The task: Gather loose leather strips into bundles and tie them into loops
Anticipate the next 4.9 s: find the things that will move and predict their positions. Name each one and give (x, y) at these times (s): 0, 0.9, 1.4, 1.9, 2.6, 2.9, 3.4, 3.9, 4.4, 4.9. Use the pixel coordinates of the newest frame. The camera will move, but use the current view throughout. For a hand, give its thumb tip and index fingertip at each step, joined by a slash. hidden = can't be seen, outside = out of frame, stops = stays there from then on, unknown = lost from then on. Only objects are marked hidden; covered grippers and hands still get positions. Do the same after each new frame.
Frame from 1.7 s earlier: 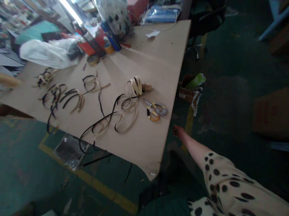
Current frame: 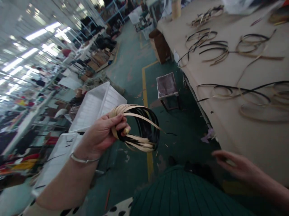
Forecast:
coiled bundle of tan and black leather strips: (135, 128) (102, 161) (109, 154) (126, 154) (136, 150) (143, 147) (136, 136) (140, 138) (141, 139) (141, 142)
left hand: (124, 117)/(124, 121) (95, 150)/(109, 151) (117, 137)/(119, 138) (129, 153)/(134, 146) (130, 148)/(135, 143) (141, 145)/(145, 143) (142, 132)/(143, 132) (143, 131)/(144, 130) (144, 132)/(145, 133) (141, 132)/(142, 133)

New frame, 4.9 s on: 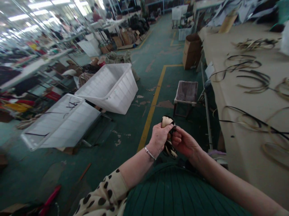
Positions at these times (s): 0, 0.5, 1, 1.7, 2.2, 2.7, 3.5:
coiled bundle of tan and black leather strips: (168, 134) (163, 133) (154, 133) (164, 134) (161, 140) (157, 142) (169, 140)
left hand: (174, 125)/(171, 127) (164, 125)/(163, 127) (158, 124)/(154, 125) (168, 125)/(165, 126) (156, 118)/(157, 128) (168, 142)/(166, 140) (166, 137)/(167, 139)
right hand: (176, 128)/(177, 131) (179, 144)/(177, 149) (236, 166)/(227, 157) (167, 134)/(168, 139) (179, 179)/(186, 185) (192, 120)/(191, 123) (170, 126)/(169, 134)

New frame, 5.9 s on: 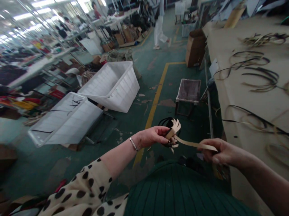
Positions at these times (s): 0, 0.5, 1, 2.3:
coiled bundle of tan and black leather strips: (171, 133) (170, 144) (168, 145) outside
left hand: (170, 143)/(175, 137) (180, 132)/(180, 138) (173, 143)/(171, 142) outside

